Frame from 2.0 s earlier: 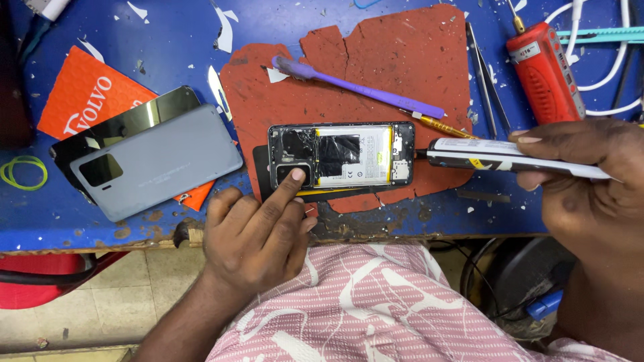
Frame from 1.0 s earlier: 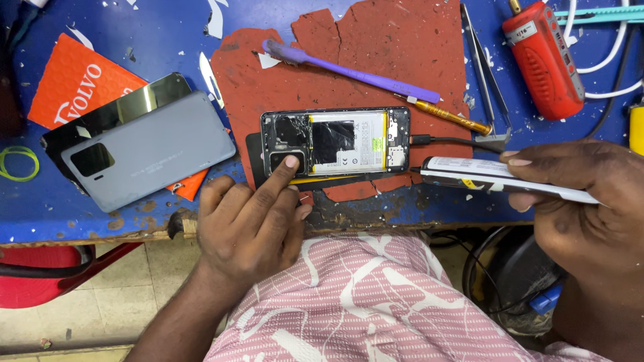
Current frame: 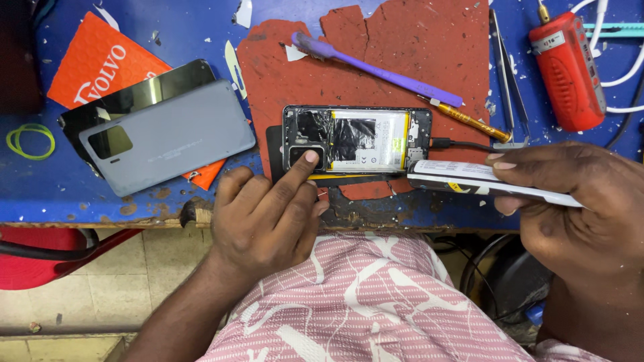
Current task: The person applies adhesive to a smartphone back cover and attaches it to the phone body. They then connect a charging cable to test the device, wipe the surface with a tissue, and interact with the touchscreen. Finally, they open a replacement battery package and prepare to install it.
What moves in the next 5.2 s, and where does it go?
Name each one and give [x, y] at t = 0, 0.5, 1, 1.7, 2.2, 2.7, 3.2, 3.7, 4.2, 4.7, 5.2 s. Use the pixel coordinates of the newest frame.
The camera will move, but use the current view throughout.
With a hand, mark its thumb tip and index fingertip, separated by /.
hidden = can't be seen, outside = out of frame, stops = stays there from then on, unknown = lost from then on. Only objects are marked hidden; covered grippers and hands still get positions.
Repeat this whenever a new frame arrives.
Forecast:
black and white glue tube: [490, 181] [467, 176] [440, 169] [401, 159] [370, 150] [350, 142] [355, 117] [367, 91] [365, 60] [384, 44] [437, 124]
smartphone body: [357, 140] [359, 138] [360, 120] stops
left hand: [320, 196]/[306, 189] [321, 193]/[305, 185] [288, 205]/[276, 194] [232, 200]/[222, 185] [225, 199]/[215, 181] [219, 196]/[206, 179] [216, 193]/[203, 176] [217, 190]/[204, 173] [218, 189]/[206, 171] [217, 181]/[205, 164] [215, 176]/[211, 156]
right hand: [533, 187]/[518, 167] [507, 171]/[493, 155] [478, 146]/[465, 144] [436, 134]/[424, 135] [397, 123]/[388, 127] [372, 123]/[369, 123] [395, 107]/[370, 92] [407, 78]/[381, 63] [382, 51]/[374, 40] [398, 29]/[390, 24] [472, 118]/[480, 104]

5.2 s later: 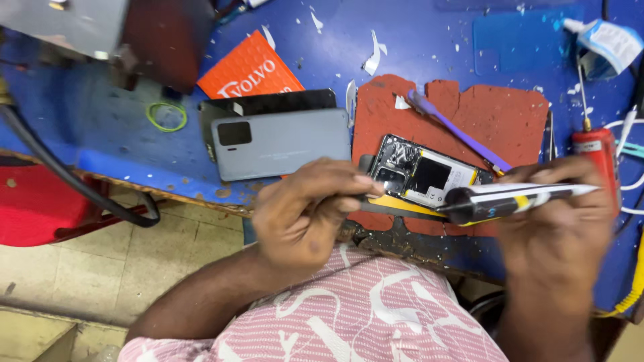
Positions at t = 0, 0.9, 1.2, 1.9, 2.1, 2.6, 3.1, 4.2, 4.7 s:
black and white glue tube: [513, 199] [477, 228] [477, 228] [480, 227] [481, 227] [482, 227] [483, 203] [526, 110] [526, 110]
grey phone back cover: [282, 144] [282, 144] [282, 144] [282, 144] [282, 144] [282, 144] [282, 144] hidden [418, 189]
broken black phone screen: [267, 105] [267, 105] [267, 105] [267, 105] [267, 105] [267, 105] [267, 105] [267, 105] [283, 135]
left hand: [360, 201]/[362, 185] [421, 244]/[414, 232] [419, 242]/[415, 228] [414, 233]/[405, 222] [415, 234]/[406, 223] [415, 226]/[402, 213] [399, 230]/[392, 184] [369, 238]/[375, 219] [285, 145]/[295, 141]
right hand: [549, 203]/[550, 192] [518, 206]/[490, 197] [517, 208]/[488, 200] [525, 212]/[496, 201] [524, 211]/[496, 198] [526, 220]/[504, 205] [534, 204]/[531, 195] [412, 252]/[396, 212] [458, 243]/[429, 207]

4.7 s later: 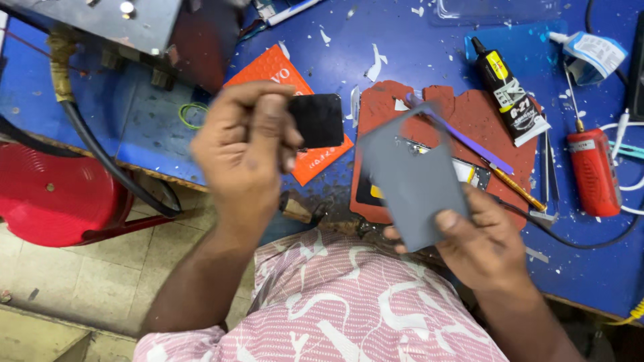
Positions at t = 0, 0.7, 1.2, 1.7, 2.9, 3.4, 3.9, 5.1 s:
grey phone back cover: [415, 176] [431, 171] [433, 168] [435, 170] [428, 175] [425, 179] [423, 180] [418, 169]
black charging cable: [574, 244] [574, 244] [574, 244] [574, 244] [574, 244] [478, 207] [581, 244] [581, 244]
left hand: [283, 110]/[292, 110] [358, 170]/[368, 154] [377, 176]/[387, 160] [389, 178]/[395, 162] [399, 185]/[414, 159] [401, 191]/[418, 165] [403, 194]/[418, 167] [444, 216]/[466, 186]
right hand: [449, 214]/[423, 185] [445, 219]/[421, 190] [443, 218]/[418, 186] [461, 208]/[450, 180] [446, 212]/[433, 190] [515, 209]/[514, 200] [479, 227]/[470, 216] [502, 190]/[499, 176]

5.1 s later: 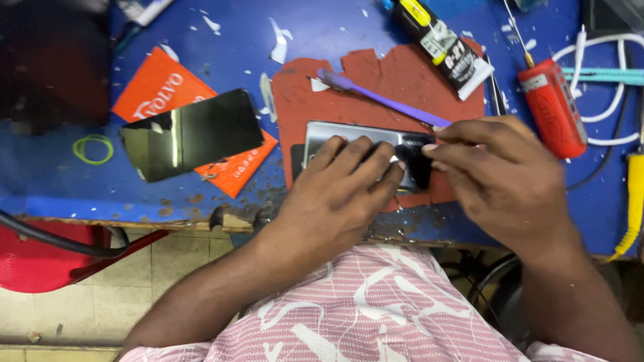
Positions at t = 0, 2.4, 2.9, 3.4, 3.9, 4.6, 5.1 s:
crumpled white tissue: hidden outside [241, 275] [509, 177] [493, 124] [306, 118] [375, 120]
left hand: [380, 203]/[397, 164] outside [201, 265]/[220, 261] [359, 226]/[377, 189] [385, 200]/[402, 159] [376, 197]/[386, 157] [373, 198]/[389, 155]
right hand: [440, 159]/[430, 145] [312, 124]/[324, 97] [255, 266]/[265, 230] [516, 162]/[539, 171] [498, 126]/[502, 109] [328, 122]/[314, 110] [392, 127]/[384, 111]

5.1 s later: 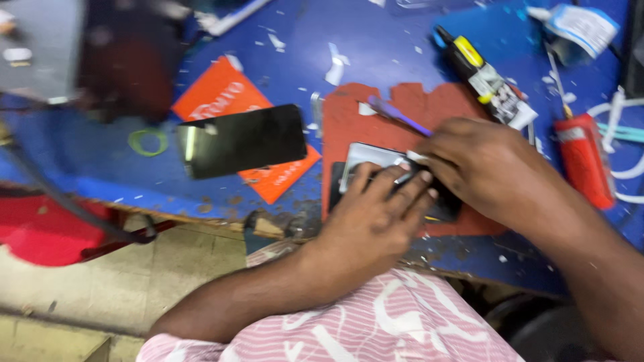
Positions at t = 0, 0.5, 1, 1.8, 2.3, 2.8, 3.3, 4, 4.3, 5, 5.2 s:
smartphone body: [397, 179] [397, 179] [397, 179] [397, 179] [397, 179] [397, 179] [397, 179] [397, 179] [397, 179] [392, 193] [386, 199]
grey phone back cover: [397, 179] [397, 179] [397, 179] [397, 179] [397, 179] [397, 179] [397, 179] [397, 179] [397, 179] [392, 193] [386, 199]
crumpled white tissue: [416, 157] hidden hidden [459, 178] [433, 202] [423, 230] [398, 218] [477, 161] [519, 130] [511, 168] [511, 168]
left hand: [406, 230]/[426, 192] [417, 196]/[433, 162] [408, 228]/[416, 211] [397, 234]/[428, 202] [401, 229]/[431, 197] [400, 228]/[431, 198] [411, 200]/[429, 173] [411, 164]/[429, 146] [335, 155]/[363, 108] [362, 244]/[386, 169] [359, 244]/[380, 187]
right hand: [432, 166]/[425, 150] [401, 133]/[396, 121] unknown

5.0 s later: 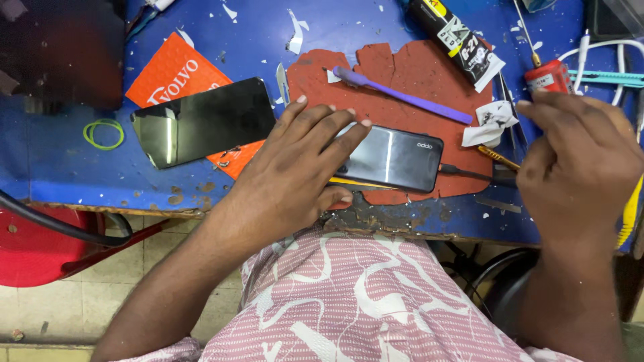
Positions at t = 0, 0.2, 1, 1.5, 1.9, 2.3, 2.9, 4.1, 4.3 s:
smartphone body: [376, 156] [371, 163] [366, 181] [375, 171] [498, 21] [434, 26] [426, 40] [415, 52] [413, 53]
grey phone back cover: [376, 156] [371, 163] [366, 181] [375, 169] hidden hidden hidden hidden hidden
black charging cable: [488, 178] [488, 178] [488, 178] [488, 178] [466, 165] [443, 151] [440, 155] [413, 161] [412, 162]
left hand: [350, 205]/[366, 126] [347, 205]/[362, 145] [347, 220]/[349, 173] [361, 193]/[353, 156] outside [475, 2]/outside outside outside outside
right hand: [532, 128]/[511, 119] [429, 185]/[428, 160] [392, 212]/[387, 184] [413, 180]/[408, 159] [512, 86]/[514, 57] [454, 82]/[458, 46] [449, 94]/[445, 56] [428, 99]/[424, 69] [427, 103]/[423, 72]

